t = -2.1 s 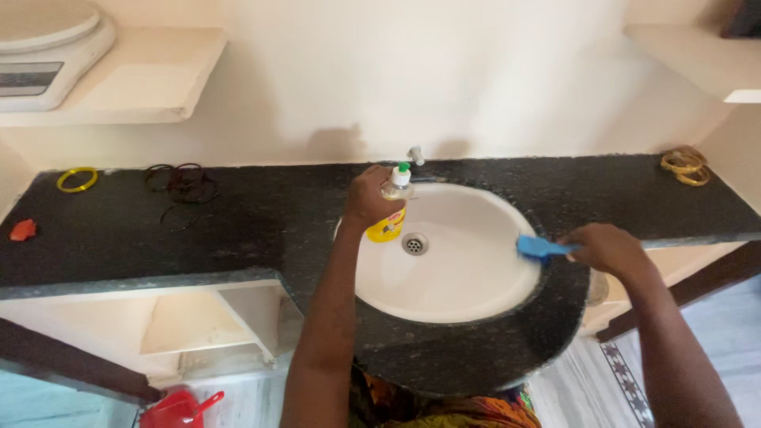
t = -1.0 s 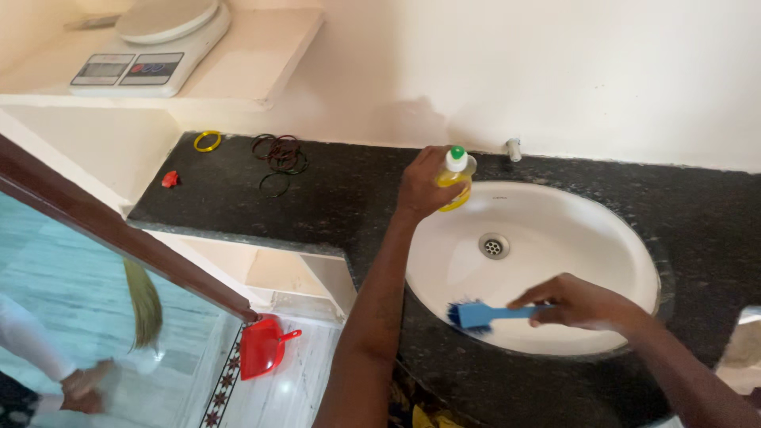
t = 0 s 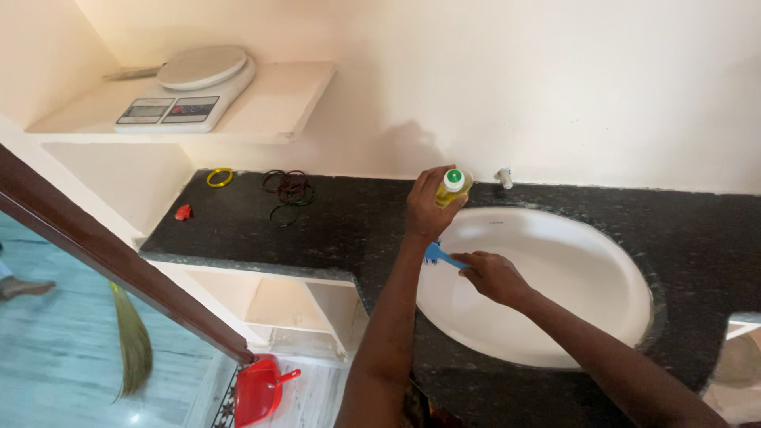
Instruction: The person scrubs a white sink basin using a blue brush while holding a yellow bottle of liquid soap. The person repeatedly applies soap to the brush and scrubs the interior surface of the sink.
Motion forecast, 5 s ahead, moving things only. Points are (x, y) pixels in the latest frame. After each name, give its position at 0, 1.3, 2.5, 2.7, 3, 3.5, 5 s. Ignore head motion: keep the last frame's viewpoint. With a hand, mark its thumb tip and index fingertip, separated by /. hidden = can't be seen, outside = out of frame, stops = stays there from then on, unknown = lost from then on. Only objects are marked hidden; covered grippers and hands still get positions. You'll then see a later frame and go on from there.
yellow liquid soap bottle: (452, 190) (475, 219) (471, 209) (471, 211) (476, 213) (474, 214) (476, 208)
blue scrub brush: (446, 258) (472, 253) (470, 287) (470, 262) (454, 273) (514, 280) (500, 257)
left hand: (464, 195)/(451, 166) (482, 227)/(482, 192) (479, 213)/(471, 183) (481, 215)/(473, 185) (485, 219)/(480, 187) stops
right hand: (463, 273)/(455, 255) (492, 262)/(483, 249) (494, 297)/(478, 286) (491, 276)/(477, 260) (476, 283)/(464, 269) (536, 284)/(520, 274) (514, 273)/(503, 262)

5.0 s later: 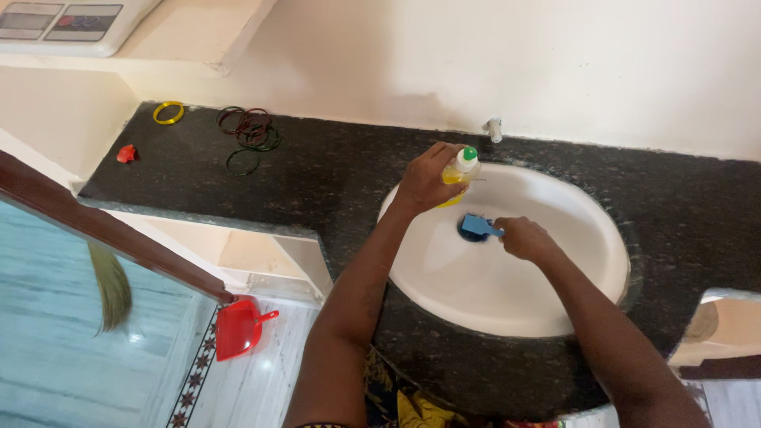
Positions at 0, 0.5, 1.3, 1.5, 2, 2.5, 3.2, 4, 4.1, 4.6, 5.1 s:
blue scrub brush: (485, 228) (482, 233) (470, 229) (510, 222) (461, 228) (451, 231) (469, 223) (461, 270) (467, 255) (440, 264) (473, 231)
right hand: (497, 247)/(488, 234) (501, 244)/(494, 233) (498, 239)/(493, 226) (528, 230)/(533, 231) (482, 244)/(472, 226) (482, 243)/(472, 231) (485, 238)/(478, 226) (498, 262)/(484, 254) (503, 254)/(489, 246) (486, 255)/(469, 247) (504, 246)/(491, 234)

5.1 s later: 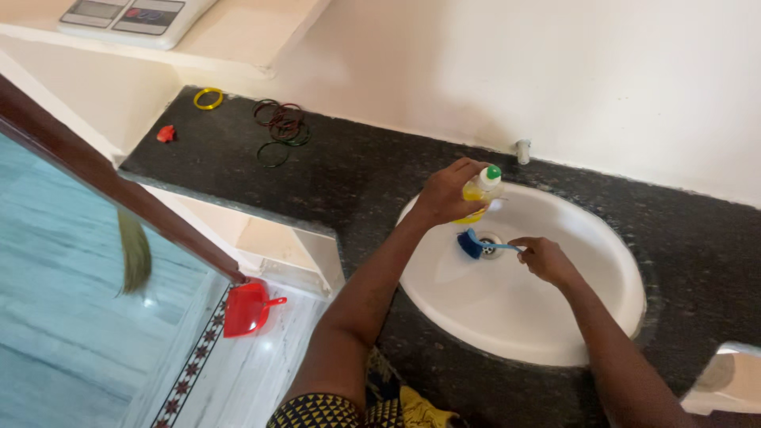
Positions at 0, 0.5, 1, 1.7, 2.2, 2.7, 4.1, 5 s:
yellow liquid soap bottle: (478, 195) (474, 189) (468, 191) (475, 196) (466, 188) (464, 186) (453, 203) (428, 176)
blue scrub brush: (486, 245) (448, 255) (515, 268) (452, 288) (436, 266) (543, 252) (489, 213) (472, 208)
left hand: (486, 205)/(490, 168) (479, 200)/(482, 163) (477, 201)/(480, 162) (483, 211)/(486, 169) (478, 199)/(474, 157) (474, 198)/(473, 154) (471, 209)/(469, 168) (442, 184)/(432, 150)
right hand: (516, 263)/(505, 249) (489, 262)/(477, 250) (554, 284)/(538, 269) (495, 296)/(476, 287) (480, 278)/(457, 263) (571, 271)/(553, 253) (520, 240)/(504, 222) (510, 226)/(493, 213)

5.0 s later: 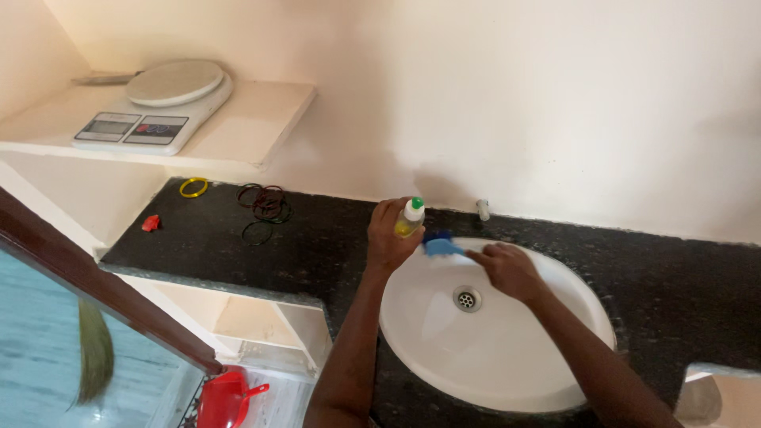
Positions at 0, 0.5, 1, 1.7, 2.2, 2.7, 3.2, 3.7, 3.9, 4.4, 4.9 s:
yellow liquid soap bottle: (409, 222) (420, 212) (429, 215) (443, 230) (440, 235) (443, 240) (447, 241) (446, 241) (445, 240) (445, 239) (448, 233)
blue scrub brush: (448, 247) (459, 244) (518, 247) (542, 297) (450, 268) (472, 255) (552, 329) (567, 309) (536, 349) (514, 340) (500, 338)
left hand: (421, 228)/(411, 200) (435, 220)/(421, 189) (442, 227)/(429, 193) (456, 240)/(448, 202) (452, 245)/(447, 207) (457, 243)/(450, 205) (460, 250)/(458, 211) stops
right hand: (483, 261)/(467, 251) (496, 260)/(480, 250) (558, 277)/(537, 254) (583, 306)/(561, 301) (483, 281)/(464, 273) (504, 270)/(488, 260) (577, 323)/(563, 314) (593, 324)/(577, 309) (577, 352)/(554, 339) (549, 339)/(529, 331) (535, 340)/(516, 329)

